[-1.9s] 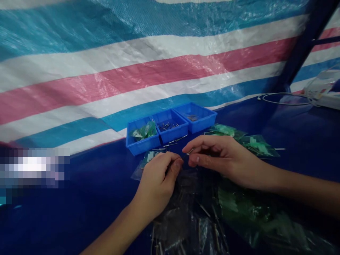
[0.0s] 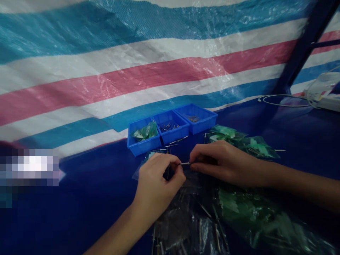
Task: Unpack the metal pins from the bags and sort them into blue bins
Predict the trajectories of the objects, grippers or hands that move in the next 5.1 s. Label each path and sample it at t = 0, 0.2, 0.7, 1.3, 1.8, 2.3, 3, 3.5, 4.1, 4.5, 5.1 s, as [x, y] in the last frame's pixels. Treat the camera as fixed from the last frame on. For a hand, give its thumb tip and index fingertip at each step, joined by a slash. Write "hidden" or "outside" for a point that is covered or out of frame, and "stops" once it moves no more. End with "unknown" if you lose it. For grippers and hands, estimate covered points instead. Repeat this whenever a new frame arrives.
thin metal pin: [185, 164] [184, 164] [183, 166] [184, 164] [186, 160] [186, 159] [187, 157] [187, 159] [188, 159] stops
left hand: [176, 165]/[182, 169] [176, 166]/[180, 168] [175, 169]/[178, 172] [176, 167]/[178, 172] [182, 161]/[187, 163] [181, 161]/[187, 164] [181, 161]/[185, 170] [182, 160]/[183, 175] [178, 156]/[179, 176] [180, 160]/[185, 173] [179, 159]/[183, 174]
right hand: [191, 166]/[192, 168] [191, 166]/[191, 169] [192, 167]/[189, 170] [193, 163]/[191, 168] [193, 157]/[204, 168] [191, 161]/[196, 171] [193, 155]/[189, 160] [192, 159]/[190, 164] [194, 162]/[201, 168] [196, 160]/[209, 168] [196, 160]/[203, 168]

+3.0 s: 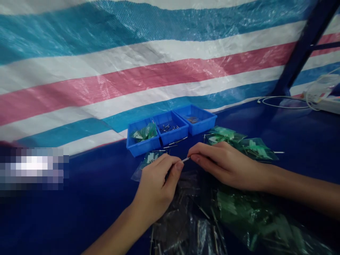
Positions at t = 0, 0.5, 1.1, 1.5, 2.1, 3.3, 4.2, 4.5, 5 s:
left hand: [180, 163]/[183, 171] [181, 162]/[182, 176] [177, 158]/[178, 178] [179, 162]/[183, 174] [178, 161]/[182, 175] [177, 159]/[181, 174] [178, 159]/[182, 168] [178, 159]/[182, 161] [176, 157]/[176, 176]
right hand: [192, 157]/[188, 162] [191, 161]/[189, 166] [193, 164]/[200, 169] [195, 162]/[208, 170] [195, 161]/[202, 169] [195, 160]/[192, 164] [194, 156]/[200, 164] [195, 158]/[202, 167] [195, 165]/[192, 168]

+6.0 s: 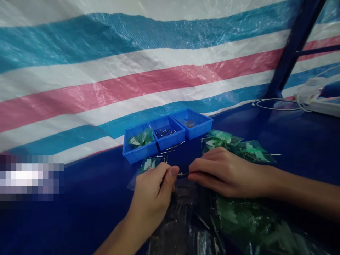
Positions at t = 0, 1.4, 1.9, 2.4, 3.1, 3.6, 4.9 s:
thin metal pin: hidden [173, 144] [173, 144] [173, 144] [168, 148] [175, 161] [182, 169]
left hand: [175, 166]/[174, 189] [171, 164]/[174, 175] [169, 164]/[172, 175] [164, 162]/[168, 175] [169, 169]/[173, 179] [170, 167]/[174, 169] [172, 171]/[176, 174]
right hand: [190, 177]/[193, 180] [173, 128]/[180, 135] [188, 150]/[179, 150] [184, 151]/[176, 153] [183, 150]/[169, 152] [178, 151]/[175, 154] [190, 166]/[190, 175]

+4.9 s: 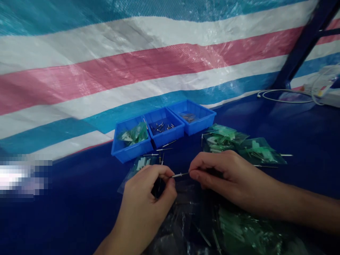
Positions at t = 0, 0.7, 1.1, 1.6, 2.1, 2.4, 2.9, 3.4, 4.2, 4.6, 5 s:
left hand: [168, 178]/[173, 180] [166, 179]/[172, 181] [169, 178]/[175, 177] [169, 178]/[173, 181] [165, 178]/[169, 182] [167, 178]/[171, 180] [168, 177]/[173, 182] [169, 173]/[173, 187] [175, 177]/[175, 189] [172, 173]/[174, 195] [175, 177]/[178, 184]
right hand: [190, 173]/[190, 182] [189, 173]/[192, 184] [191, 169]/[196, 184] [190, 169]/[198, 185] [190, 176]/[187, 181] [193, 176]/[192, 188] [192, 172]/[196, 186] [192, 170]/[192, 181] [195, 169]/[194, 180] [194, 170]/[191, 180] [196, 167]/[200, 183]

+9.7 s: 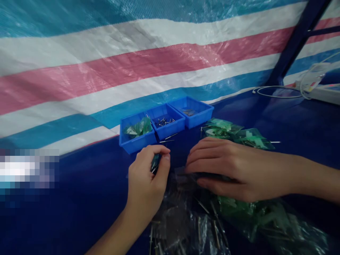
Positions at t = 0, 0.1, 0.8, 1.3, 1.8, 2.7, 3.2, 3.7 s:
small clear plastic bag: hidden [186, 179] [186, 166] [186, 163] [187, 163] [187, 164] [186, 165] [189, 171]
left hand: [163, 155]/[169, 155] [164, 155]/[170, 155] [183, 164]/[181, 160] [181, 161]/[181, 170] [178, 162]/[181, 171] [181, 165]/[185, 167] [176, 169]/[182, 168] [183, 174]/[183, 178]

